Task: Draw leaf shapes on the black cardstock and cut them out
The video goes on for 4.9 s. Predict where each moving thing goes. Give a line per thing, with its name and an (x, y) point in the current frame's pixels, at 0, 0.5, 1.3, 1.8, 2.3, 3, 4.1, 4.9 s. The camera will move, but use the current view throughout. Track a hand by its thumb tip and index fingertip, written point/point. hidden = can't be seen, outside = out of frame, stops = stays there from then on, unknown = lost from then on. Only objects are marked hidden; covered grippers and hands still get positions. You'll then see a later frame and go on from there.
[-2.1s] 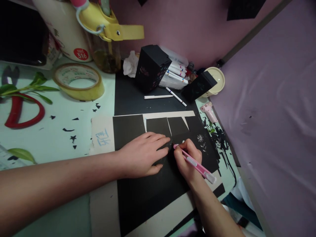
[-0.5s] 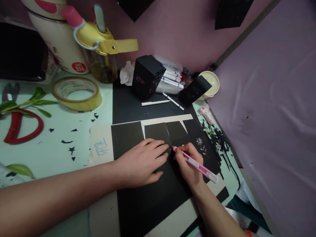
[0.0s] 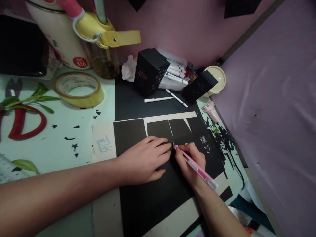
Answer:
pink and white craft knife: (197, 168) (196, 167) (195, 169) (194, 173) (194, 175) (202, 173) (198, 161) (198, 155)
right hand: (177, 148)/(179, 154) (177, 147)/(179, 153) (176, 148)/(179, 156) (176, 151)/(177, 158) (176, 152)/(180, 162) (179, 152)/(183, 160) (180, 143)/(181, 136) (187, 141)/(190, 133)

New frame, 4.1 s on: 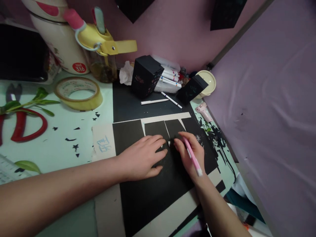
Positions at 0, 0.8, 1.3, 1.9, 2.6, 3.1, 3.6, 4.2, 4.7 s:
pink and white craft knife: (193, 156) (192, 151) (245, 161) (207, 152) (195, 157) (197, 156) (196, 151) (193, 136) (193, 135)
right hand: (176, 141)/(177, 135) (182, 139)/(185, 132) (238, 141)/(239, 137) (191, 141)/(182, 138) (179, 146)/(177, 148) (180, 147)/(178, 150) (180, 145)/(177, 146) (177, 142)/(175, 141) (178, 141)/(176, 140)

